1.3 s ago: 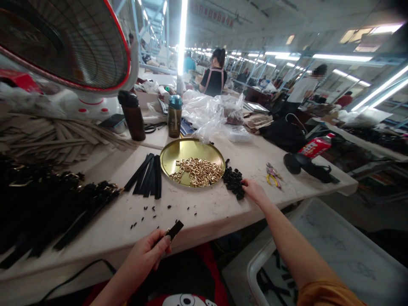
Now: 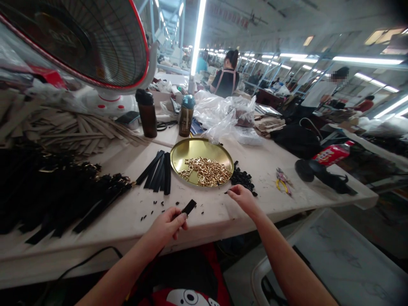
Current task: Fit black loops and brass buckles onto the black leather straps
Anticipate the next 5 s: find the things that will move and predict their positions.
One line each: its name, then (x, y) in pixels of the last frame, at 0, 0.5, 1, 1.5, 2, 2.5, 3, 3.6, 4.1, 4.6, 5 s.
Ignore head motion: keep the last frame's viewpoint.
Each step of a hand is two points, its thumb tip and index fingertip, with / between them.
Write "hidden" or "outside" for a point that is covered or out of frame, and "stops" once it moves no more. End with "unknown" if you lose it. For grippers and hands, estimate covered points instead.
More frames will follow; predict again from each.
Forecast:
black leather strap with brass buckle: (186, 212) (181, 208) (180, 217) (180, 221) (175, 227) (175, 227) (185, 226) (187, 216) (187, 220) (185, 225) (188, 219)
small black loop: (227, 192) (195, 212) (192, 226) (191, 230) (189, 238) (191, 239) (202, 229) (197, 225) (204, 227) (207, 230) (212, 217)
left hand: (188, 215)/(184, 221) (189, 215)/(188, 219) (185, 228)/(185, 228) (186, 239)/(184, 233) (184, 243)/(180, 239) (188, 239)/(180, 238) (196, 231)/(194, 233) (199, 228)/(192, 228) (201, 229)/(195, 234) (198, 236)/(195, 235) (199, 227)/(197, 227)
right hand: (227, 192)/(229, 193) (194, 216)/(195, 216) (188, 231)/(191, 231) (186, 232)/(186, 234) (185, 247)/(189, 243) (190, 247)/(193, 246) (201, 235)/(203, 235) (198, 227)/(200, 229) (201, 235)/(203, 234) (200, 238)/(204, 238) (208, 219)/(212, 219)

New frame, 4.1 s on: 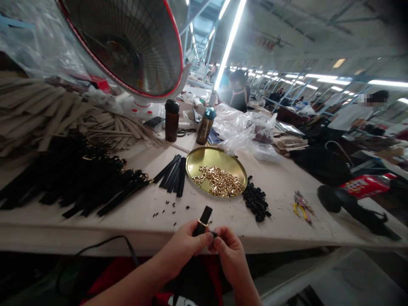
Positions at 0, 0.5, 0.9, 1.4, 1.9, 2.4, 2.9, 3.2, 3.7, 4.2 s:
black leather strap with brass buckle: (203, 223) (200, 227) (202, 223) (190, 211) (186, 197) (189, 194) stops
small black loop: (214, 235) (218, 239) (222, 227) (248, 212) (244, 210) stops
round gold tray of brass buckles: (216, 173) (216, 173) (216, 173) (216, 173) (216, 173) (217, 172) (206, 172) stops
left hand: (216, 234)/(209, 238) (213, 240)/(208, 239) (212, 232)/(209, 232) (199, 214)/(196, 220) (195, 197)/(192, 202) (199, 195)/(192, 204) (201, 195)/(194, 203) (200, 194)/(193, 203) (198, 195)/(192, 203) (197, 195)/(192, 203)
right hand: (214, 241)/(215, 240) (213, 244)/(216, 245) (220, 227)/(224, 229) (248, 215)/(245, 211) (247, 181)/(247, 180) (242, 173)/(245, 172) (248, 172)/(250, 170) (259, 174)/(260, 174) (250, 173)/(251, 173) (249, 174)/(250, 173)

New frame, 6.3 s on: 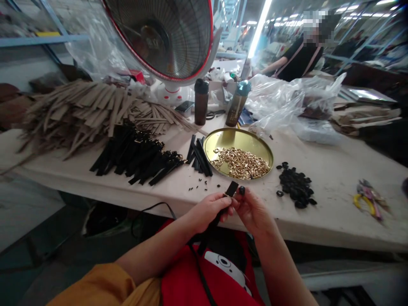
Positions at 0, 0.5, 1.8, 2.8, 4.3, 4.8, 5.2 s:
black leather strap with brass buckle: (229, 195) (224, 199) (221, 204) (221, 202) (222, 209) (221, 208) (218, 211)
small black loop: (242, 190) (236, 197) (228, 201) (222, 203) (222, 209) (219, 209) (217, 211)
left hand: (233, 200)/(236, 206) (227, 202)/(226, 212) (218, 207)/(215, 217) (217, 206)/(219, 210) (220, 215)/(221, 213) (218, 212)/(222, 210) (215, 212)/(221, 208)
right hand: (244, 188)/(240, 189) (238, 199)/(237, 191) (231, 203)/(229, 198) (233, 201)/(224, 203) (227, 205)/(232, 206) (222, 205)/(223, 205) (220, 211)/(219, 211)

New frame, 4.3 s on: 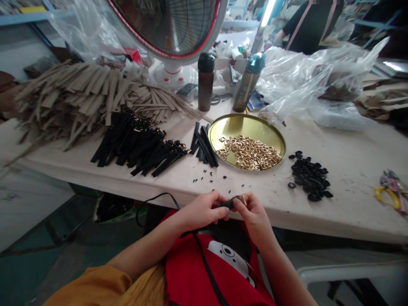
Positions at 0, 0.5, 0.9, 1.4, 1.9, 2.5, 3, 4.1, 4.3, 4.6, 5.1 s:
black leather strap with brass buckle: (229, 204) (228, 203) (225, 206) (229, 211) (228, 209) (225, 214) (227, 214) (225, 217) stops
small black loop: (229, 204) (226, 204) (224, 206) (225, 212) (223, 209) (222, 215) (223, 214) (223, 217) stops
left hand: (228, 212)/(228, 208) (226, 208)/(229, 205) (222, 208)/(229, 203) (222, 216)/(230, 202) (220, 217)/(216, 224) (219, 215)/(214, 228) (222, 215)/(217, 223) (223, 224)/(221, 227) (222, 223)/(222, 228) (224, 221)/(221, 229) (223, 225)/(220, 230)
right hand: (235, 200)/(240, 201) (230, 200)/(230, 200) (227, 206)/(226, 206) (230, 209)/(230, 210) (227, 208)/(228, 209) (226, 212)/(226, 213) (228, 212)/(230, 213) (226, 219)/(222, 215) (228, 215)/(224, 210) (228, 222)/(223, 215) (228, 216)/(225, 211)

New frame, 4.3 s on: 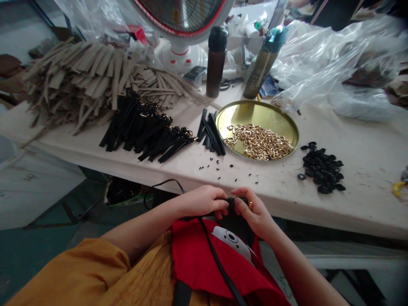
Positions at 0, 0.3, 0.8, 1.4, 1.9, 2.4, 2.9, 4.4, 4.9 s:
black leather strap with brass buckle: (233, 202) (234, 205) (232, 203) (233, 203) (233, 205) (232, 206) (233, 207) (173, 141) hidden
left hand: (229, 206)/(229, 211) (232, 205)/(228, 212) (230, 209)/(227, 214) (229, 207)/(224, 215) (233, 210)/(226, 218) (232, 213)/(225, 218) (230, 211)/(226, 217) (170, 138)/(170, 127) (221, 126)/(212, 116)

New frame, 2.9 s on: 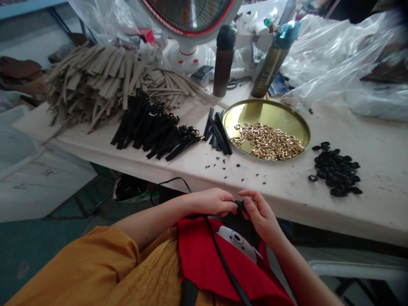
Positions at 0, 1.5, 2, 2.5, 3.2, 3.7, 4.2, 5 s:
black leather strap with brass buckle: (240, 205) (181, 138) hidden hidden hidden hidden hidden hidden
bunch of plain black straps: (217, 132) (217, 132) (221, 134) (219, 136) (229, 138) (224, 137) (219, 121) (232, 114)
round gold tray of brass buckles: (266, 130) (266, 130) (266, 130) (266, 130) (279, 136) (277, 135) stops
left hand: (237, 208)/(232, 214) (178, 135)/(178, 124) (229, 123)/(219, 113) (226, 127)/(227, 119) (239, 135)/(236, 122) (237, 141)/(227, 119) (224, 123)/(219, 116) (236, 122)/(232, 118)

